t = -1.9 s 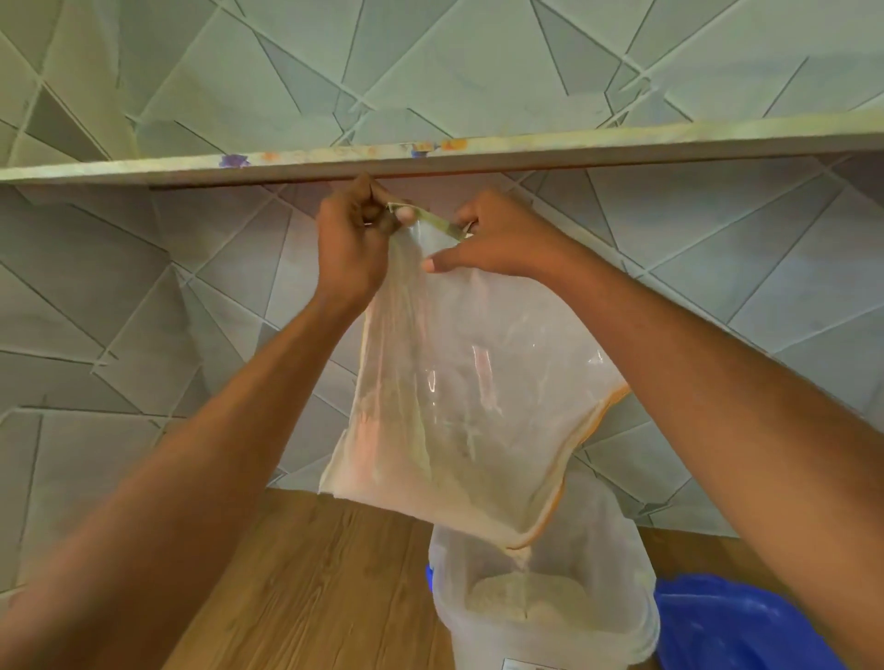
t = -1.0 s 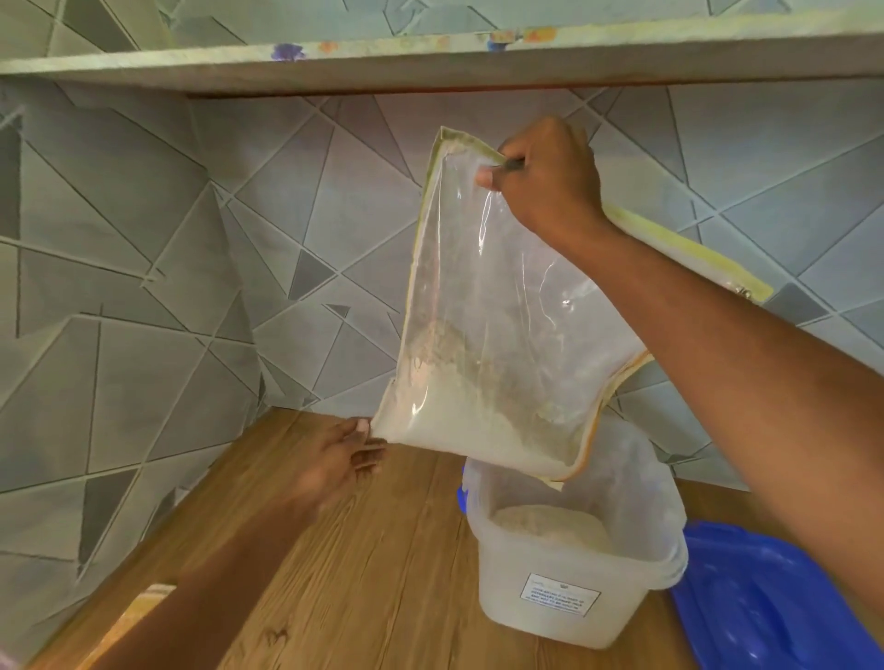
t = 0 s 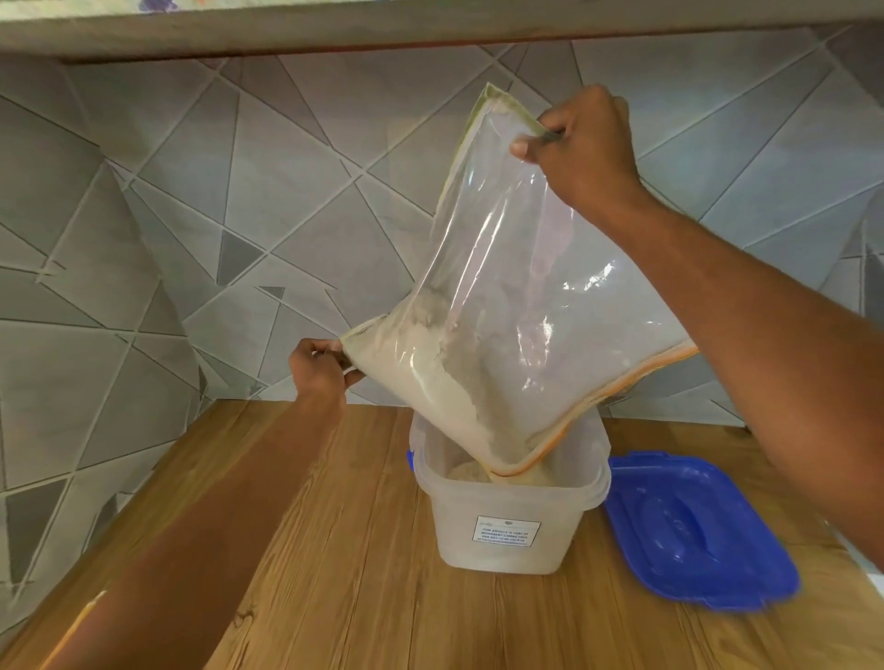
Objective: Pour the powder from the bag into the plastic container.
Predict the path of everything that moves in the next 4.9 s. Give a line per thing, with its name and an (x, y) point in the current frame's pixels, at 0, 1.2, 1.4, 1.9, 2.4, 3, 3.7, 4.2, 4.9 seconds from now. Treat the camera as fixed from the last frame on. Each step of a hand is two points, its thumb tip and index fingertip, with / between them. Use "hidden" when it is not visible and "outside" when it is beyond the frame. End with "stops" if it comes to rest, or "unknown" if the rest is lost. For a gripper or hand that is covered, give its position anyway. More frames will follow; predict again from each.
clear zip bag with printed back: (518, 297) (524, 290) (524, 297) (528, 296) (528, 288) (545, 295) (551, 291) (555, 294) (557, 296)
left hand: (332, 363)/(337, 346) (334, 327)/(339, 315) (329, 323)/(335, 310) (328, 321)/(335, 307) (323, 311)/(329, 299) (334, 305)/(341, 295) (333, 294)/(337, 280) (331, 287)/(338, 269) (330, 279)/(338, 262)
right hand: (511, 140)/(536, 159) (558, 139)/(572, 154) (568, 147)/(581, 172) (568, 141)/(579, 165) (586, 125)/(597, 157) (614, 155)/(645, 193) (627, 158)/(646, 191) (636, 165)/(657, 195) (627, 168)/(667, 200)

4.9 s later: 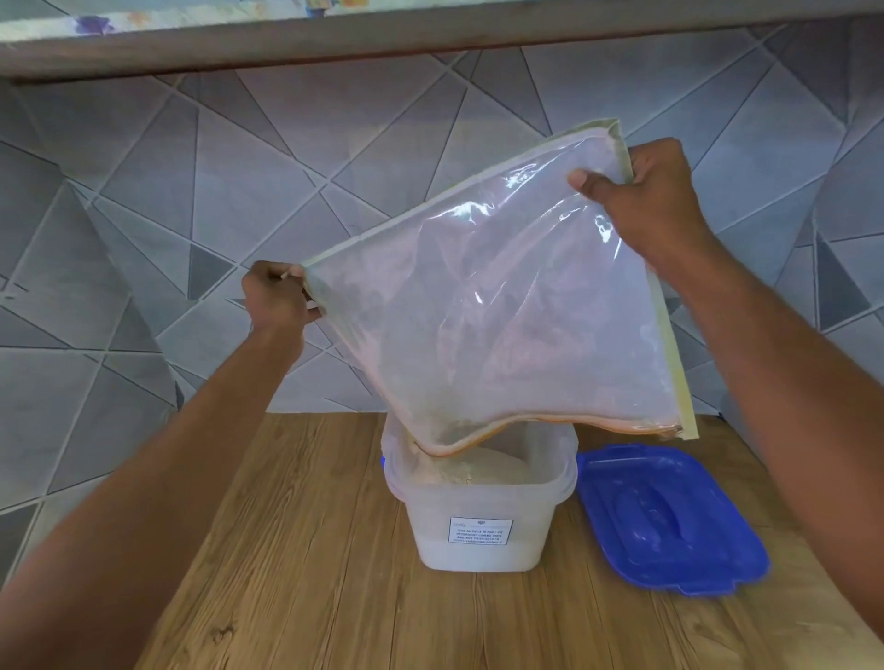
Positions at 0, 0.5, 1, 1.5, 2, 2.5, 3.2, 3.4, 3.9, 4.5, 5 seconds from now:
clear zip bag with printed back: (511, 297) (495, 307) (492, 305) (492, 295) (495, 295) (493, 291) (490, 291) (497, 286) (510, 292) (503, 292) (500, 291)
left hand: (291, 290)/(297, 273) (396, 282)/(337, 228) (370, 264)/(330, 229) (359, 253)/(331, 229) (378, 252)/(340, 218) (350, 237)/(329, 220) (396, 275)/(359, 229) (372, 269)/(364, 262) (420, 276)/(379, 232) (387, 269)/(351, 234) (380, 279)/(376, 268)
right hand: (566, 171)/(604, 200) (525, 183)/(572, 208) (516, 165)/(542, 182) (528, 146)/(541, 159) (521, 144)/(537, 163) (516, 143)/(530, 157) (502, 134)/(518, 144) (515, 118)/(535, 131) (520, 142)/(537, 162) (507, 138)/(529, 155) (500, 137)/(517, 150)

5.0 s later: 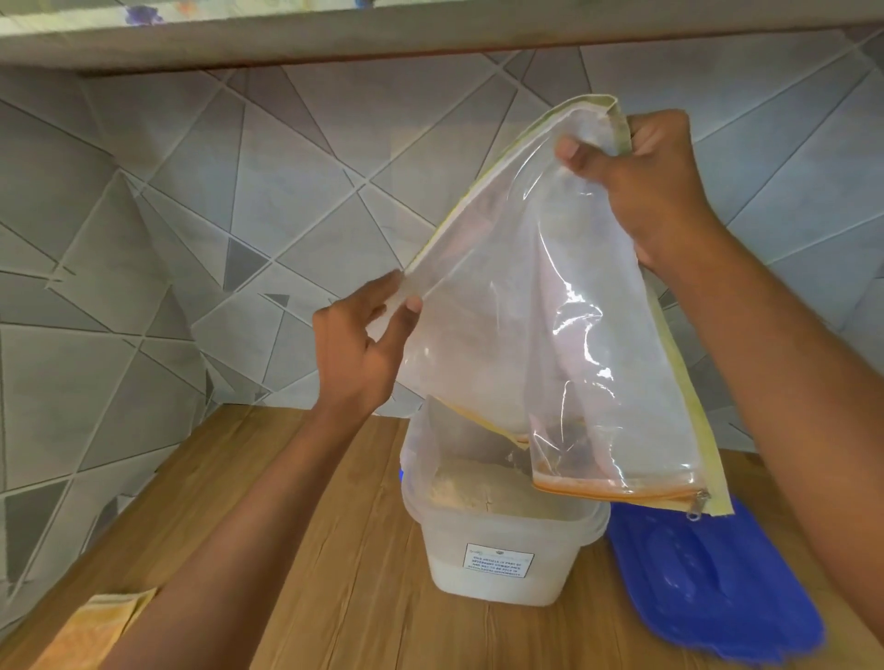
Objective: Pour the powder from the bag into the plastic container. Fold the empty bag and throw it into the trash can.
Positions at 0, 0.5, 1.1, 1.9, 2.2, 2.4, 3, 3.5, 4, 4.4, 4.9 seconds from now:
clear zip bag with printed back: (541, 311) (555, 304) (539, 290) (501, 252) (459, 259) (431, 279) (298, 408) (264, 483) (255, 506) stops
left hand: (412, 290)/(409, 276) (369, 334)/(361, 327) (459, 291)/(433, 260) (426, 183)/(414, 220) (383, 180)/(380, 210) (347, 218)/(343, 235) (200, 448)/(197, 443) (197, 553)/(188, 561) (188, 568)/(184, 584) (241, 442)/(249, 432) (459, 446)/(436, 416)
right hand: (556, 142)/(574, 157) (600, 131)/(610, 146) (536, 160)/(581, 175) (535, 327)/(614, 304) (517, 321)/(520, 315) (517, 313)/(519, 305) (343, 326)/(354, 310) (296, 416)/(305, 391) (298, 429)/(303, 419) (304, 398)/(310, 394) (585, 451)/(588, 449)

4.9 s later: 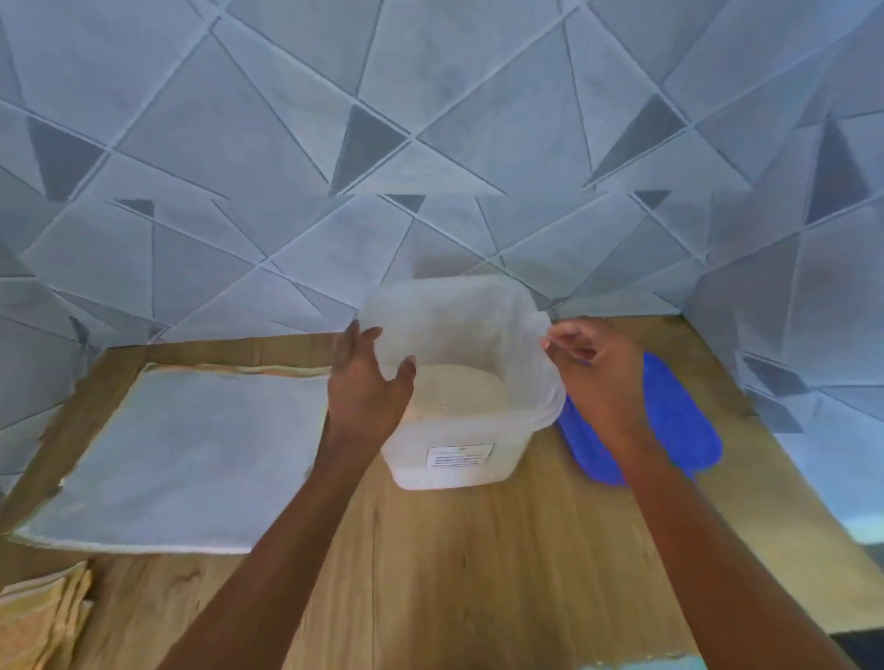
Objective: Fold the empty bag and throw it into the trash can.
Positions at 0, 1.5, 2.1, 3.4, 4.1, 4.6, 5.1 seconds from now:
blue plastic lid: (656, 421) (523, 238) (462, 333) (456, 353) stops
left hand: (412, 355)/(379, 326) (386, 263)/(357, 239) (376, 310)/(350, 341) (395, 319)/(351, 343) (404, 325)/(363, 330) (399, 319)/(361, 345) (393, 323)/(369, 359)
right hand: (546, 340)/(548, 336) (605, 238)/(618, 213) (510, 268)/(535, 274) (516, 309)/(550, 325) (524, 298)/(547, 313) (518, 300)/(544, 310) (516, 302)/(539, 312)

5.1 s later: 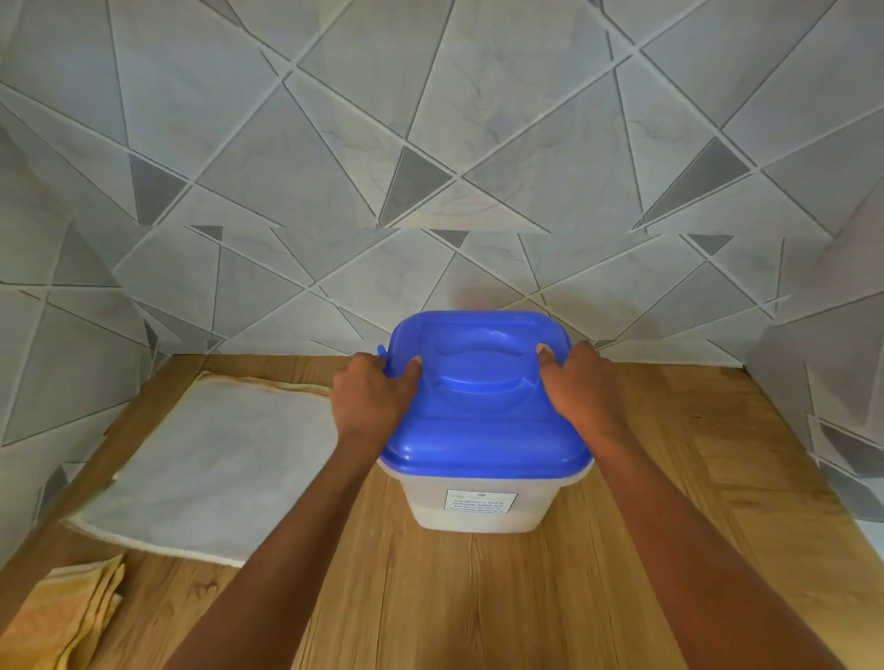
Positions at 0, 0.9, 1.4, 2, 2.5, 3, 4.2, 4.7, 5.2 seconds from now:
clear zip bag with printed back: (228, 463) (228, 463) (228, 463) (228, 463) (233, 465) (195, 443) (242, 504) (238, 486) (241, 506)
translucent plastic container: (482, 493) (500, 415) (501, 410) (510, 403) stops
blue plastic lid: (482, 387) (500, 333) (503, 320) stops
left hand: (417, 357)/(390, 392) (452, 331)/(416, 308) (426, 355)/(403, 344) (245, 466)/(234, 449) (154, 467)/(131, 461) (161, 397)/(132, 404) (204, 436)/(205, 461) (202, 480)/(211, 461) (202, 519)/(207, 476)
right hand: (546, 345)/(571, 357) (562, 328)/(593, 309) (562, 380)/(569, 380) (346, 465)/(349, 459) (321, 470)/(329, 451) (297, 439)/(300, 429) (274, 432)/(273, 426) (265, 442)/(278, 416) (288, 480)/(319, 423)

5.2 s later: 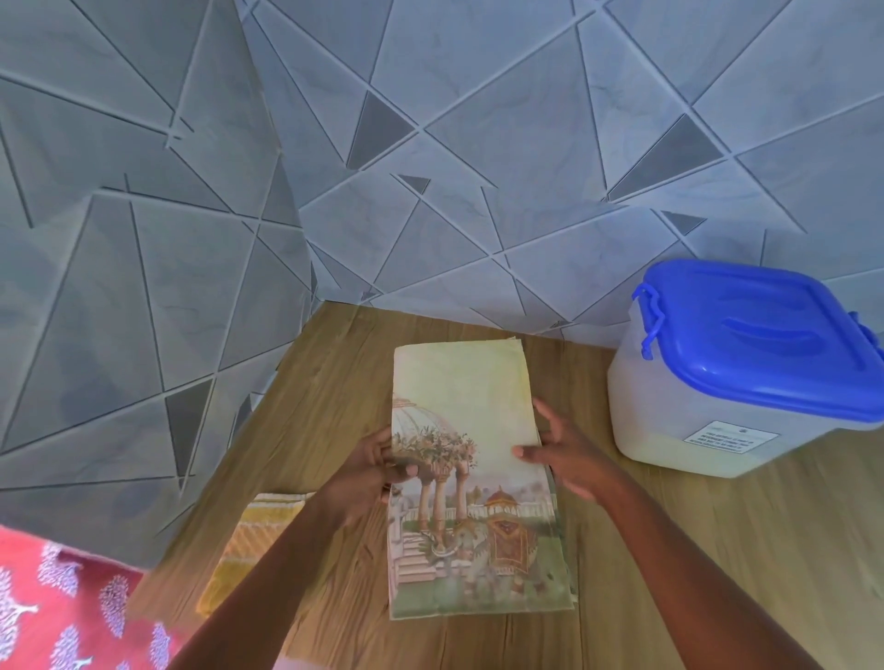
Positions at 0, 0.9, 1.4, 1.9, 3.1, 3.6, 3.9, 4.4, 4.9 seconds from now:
clear zip bag with printed back: (472, 477) (472, 517) (531, 582) (541, 594) outside outside outside outside outside
left hand: (417, 479)/(406, 435) (407, 497)/(424, 516) (392, 597)/outside outside/(478, 622) outside outside outside outside outside
right hand: (510, 458)/(522, 402) (550, 534)/(521, 472) (579, 570)/(562, 528) (585, 571)/(587, 582) outside outside outside outside outside

